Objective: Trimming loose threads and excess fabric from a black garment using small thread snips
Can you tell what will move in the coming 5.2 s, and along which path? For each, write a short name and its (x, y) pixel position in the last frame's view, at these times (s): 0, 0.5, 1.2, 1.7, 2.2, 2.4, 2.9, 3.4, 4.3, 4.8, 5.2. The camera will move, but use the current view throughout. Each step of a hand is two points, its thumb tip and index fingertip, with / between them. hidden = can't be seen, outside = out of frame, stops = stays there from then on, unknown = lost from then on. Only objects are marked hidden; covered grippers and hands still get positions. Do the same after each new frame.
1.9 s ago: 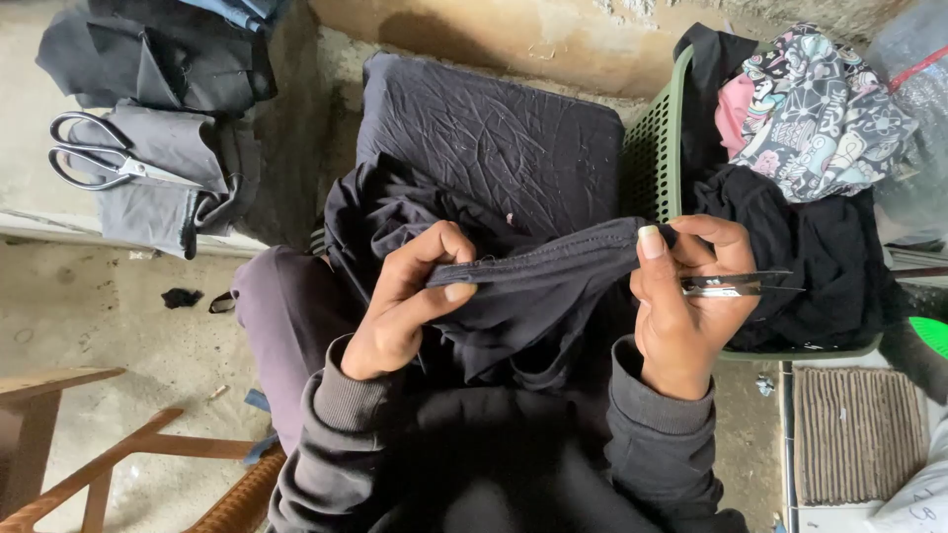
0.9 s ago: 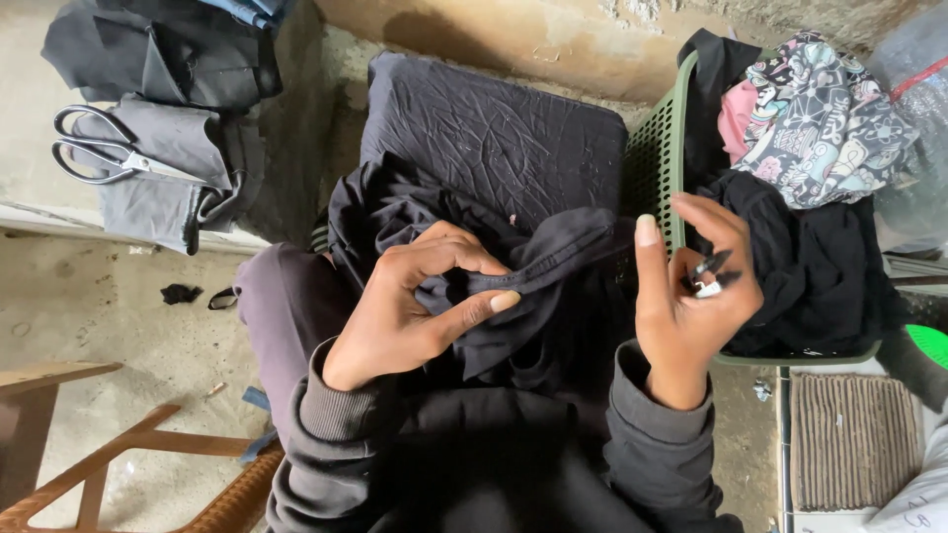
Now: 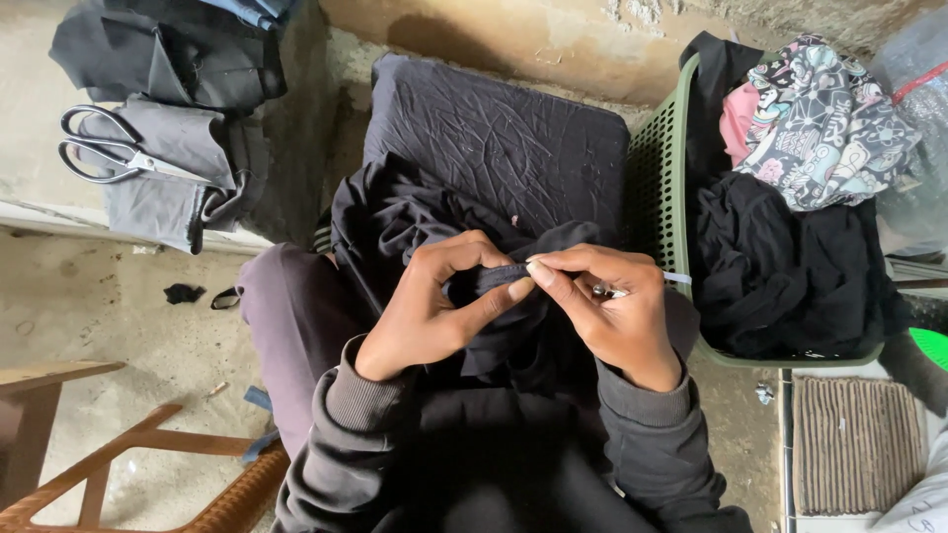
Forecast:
black garment: (489, 278) (502, 287) stops
small thread snips: (607, 292) (659, 313) (659, 310) (654, 306) (652, 304) (652, 304) (651, 302) (647, 303) stops
left hand: (523, 284)/(524, 279) (538, 306)/(551, 307) (557, 324)/(573, 318) (552, 321)/(570, 311) (548, 319)/(565, 310) (549, 319)/(565, 310) (560, 315)/(574, 303) (562, 316)/(565, 320) stops
right hand: (532, 267)/(533, 267) (615, 296)/(596, 249) (603, 307)/(595, 281) (599, 302)/(590, 279) (597, 298)/(586, 281) (596, 298)/(587, 281) (594, 295)/(584, 272) (585, 303)/(580, 276) (578, 299)/(576, 272) (583, 297)/(576, 274) (602, 296)/(595, 255)

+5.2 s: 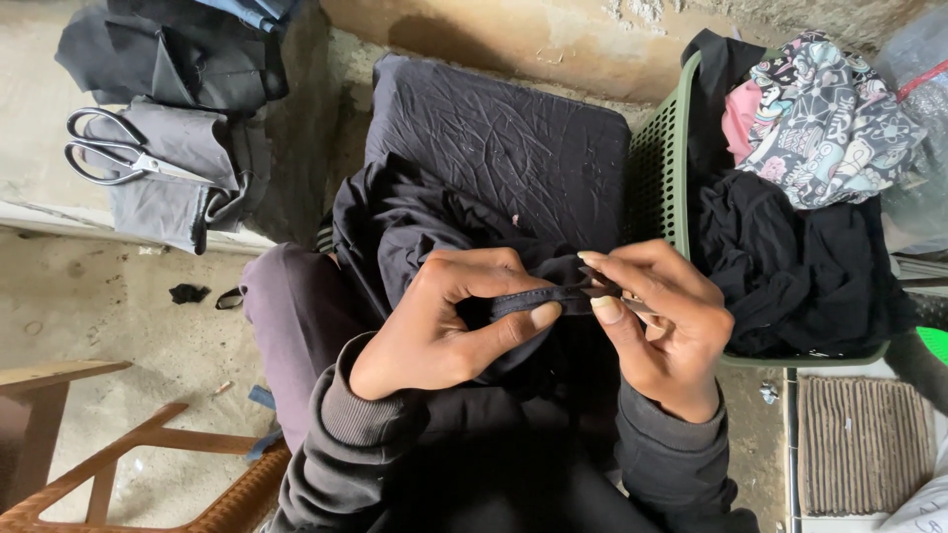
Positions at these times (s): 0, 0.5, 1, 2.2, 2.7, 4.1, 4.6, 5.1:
black garment: (496, 293) (498, 290) (505, 264) (486, 269) (496, 274) (513, 273) (514, 268) (502, 258)
small thread snips: (640, 306) (645, 291) (720, 256) (750, 287) (766, 287) (716, 267) (759, 256) (764, 247)
left hand: (553, 311)/(560, 312) (503, 275)/(510, 242) (540, 356)/(511, 273) (609, 308)/(590, 315) (539, 281)/(531, 297) (502, 243)/(495, 234) (467, 259)/(463, 263) (338, 161)/(355, 181)
right hand: (599, 294)/(593, 253) (595, 279)/(596, 279) (651, 239)/(662, 232) (671, 285)/(671, 278) (688, 290)/(691, 275) (651, 221)/(665, 215) (691, 211)/(702, 202) (704, 212)/(712, 205)

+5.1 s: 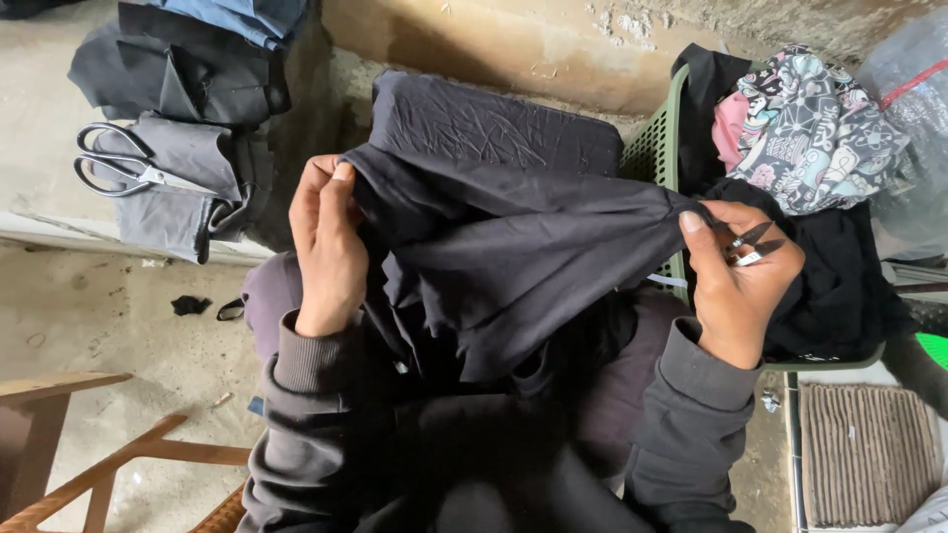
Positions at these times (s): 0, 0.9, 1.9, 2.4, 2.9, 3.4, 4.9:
black garment: (496, 259) (513, 270) (505, 273) (494, 259) (506, 261) (496, 247) (502, 269)
small thread snips: (749, 246) (735, 254) (720, 255) (753, 255) (749, 254) (703, 252) (746, 248)
left hand: (338, 167)/(355, 186) (436, 210)/(436, 206) (468, 234)/(447, 254) (364, 136)/(360, 180) (427, 195)/(423, 142) (399, 156)/(356, 73) (492, 230)/(496, 207)
right hand: (690, 213)/(698, 207) (673, 229)/(672, 224) (654, 230)/(660, 224) (691, 229)/(699, 224) (687, 231)/(691, 224) (653, 237)/(659, 221) (692, 212)/(686, 219)

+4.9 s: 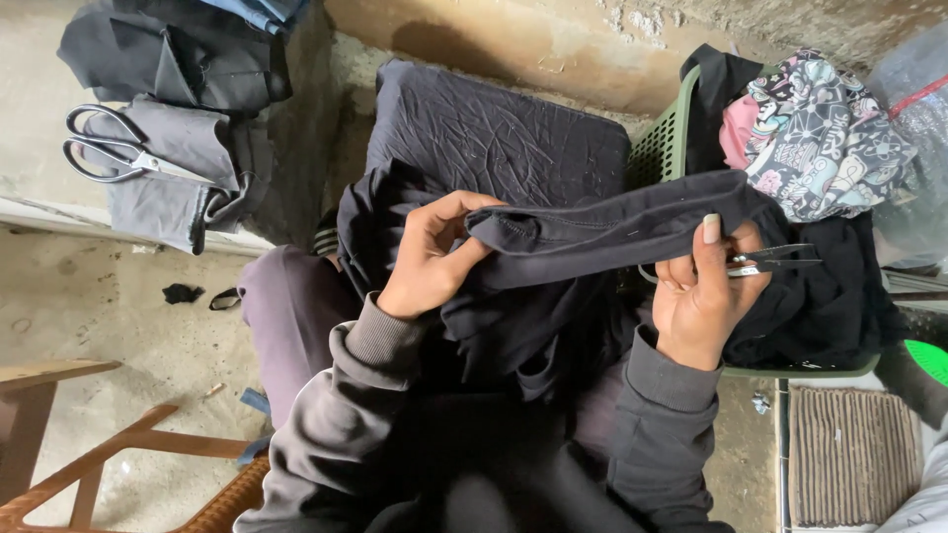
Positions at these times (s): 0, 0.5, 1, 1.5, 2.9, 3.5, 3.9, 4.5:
black garment: (511, 274) (516, 275) (512, 288) (519, 286) (505, 288) (516, 297) (518, 309) (529, 300)
small thread snips: (763, 262) (759, 265) (633, 273) (742, 263) (589, 307) (701, 279) (721, 276) (748, 260)
left hand: (503, 233)/(508, 210) (505, 234)/(512, 203) (557, 253)/(571, 221) (511, 273)/(512, 261) (516, 253)/(516, 235) (475, 288)/(472, 250) (450, 262)/(425, 304) (482, 256)/(478, 239)
right hand: (708, 222)/(702, 229) (702, 226)/(700, 235) (559, 248)/(581, 235) (690, 210)/(685, 224) (525, 305)/(558, 250) (636, 268)/(625, 256) (639, 281)/(637, 263) (682, 238)/(675, 258)

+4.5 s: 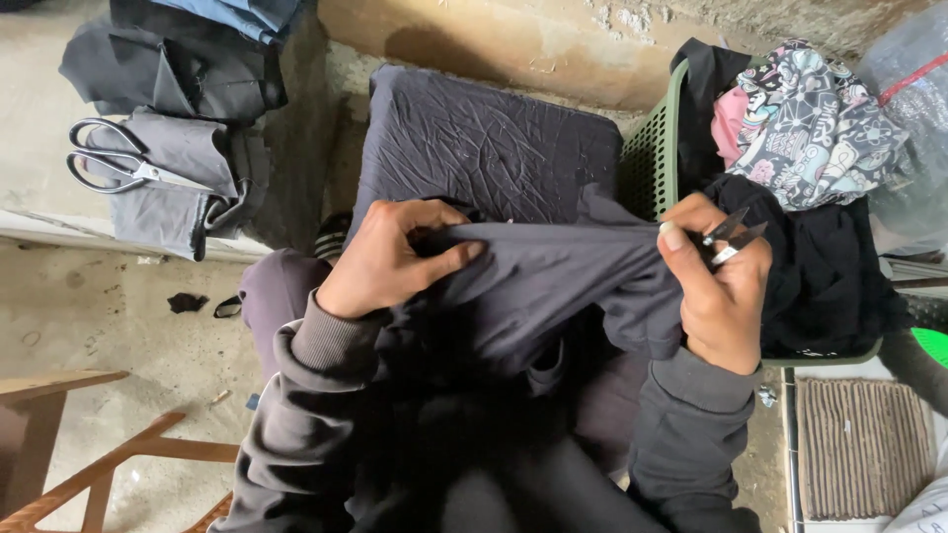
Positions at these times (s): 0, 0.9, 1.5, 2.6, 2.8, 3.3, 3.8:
black garment: (518, 289) (527, 272) (540, 263) (540, 256) (537, 251) (529, 258) (504, 286)
small thread snips: (730, 240) (783, 208) (866, 212) (912, 234) (904, 231) (867, 232) (628, 258)
left hand: (471, 247)/(466, 231) (432, 278)/(383, 264) (366, 205)/(369, 189) (330, 180)/(299, 135) (326, 187)/(290, 143) (354, 212)/(330, 167) (457, 261)/(449, 216)
right hand: (665, 222)/(660, 241) (739, 178)/(729, 215) (827, 179)/(827, 192) (880, 202)/(887, 216) (871, 198)/(873, 213) (829, 199)/(819, 221) (563, 248)/(572, 223)

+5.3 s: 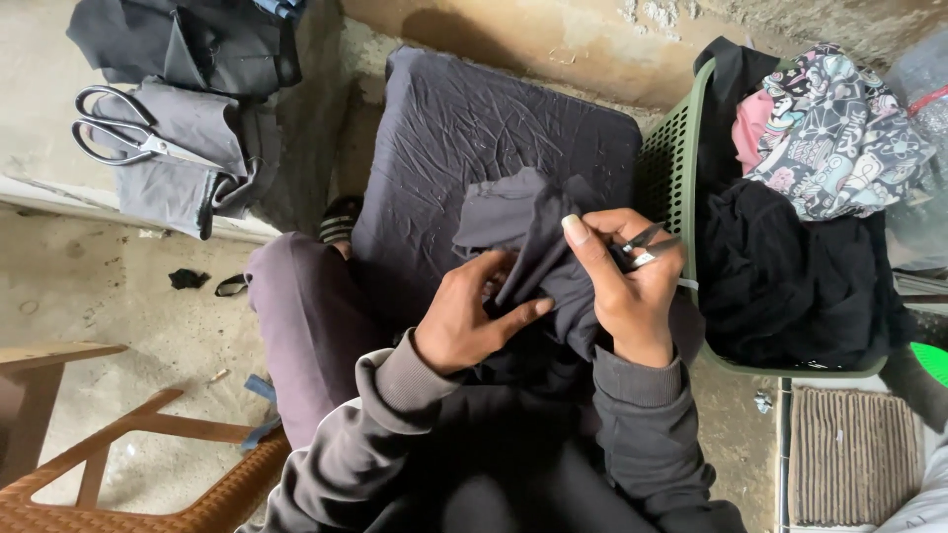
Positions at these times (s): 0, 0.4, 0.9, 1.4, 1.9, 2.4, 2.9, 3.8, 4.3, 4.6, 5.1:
black garment: (533, 274) (547, 274) (512, 209) (501, 223) (494, 220) (511, 227) (508, 225) (510, 227) (527, 229) (516, 223) (501, 228)
small thread snips: (640, 249) (706, 222) (896, 134) (661, 177) (606, 259) (698, 218) (720, 148) (690, 237) (784, 190) (707, 169) (607, 233)
left hand: (548, 307)/(525, 270) (548, 329)/(530, 330) (397, 132)/(398, 95) (403, 181)/(352, 150) (480, 253)/(472, 241) (482, 178)/(477, 167) (490, 243)/(482, 232) (498, 138)/(508, 129) (498, 175)/(482, 189) (488, 157)/(493, 188) (519, 166)/(543, 151)
right hand: (565, 220)/(574, 236) (625, 188)/(624, 202) (824, 98)/(834, 114) (612, 169)/(622, 167) (571, 284)/(574, 246) (670, 201)/(656, 236) (679, 131)/(668, 164) (645, 218)/(640, 242) (718, 163)/(717, 197) (645, 156)/(663, 140) (553, 219)/(569, 218)

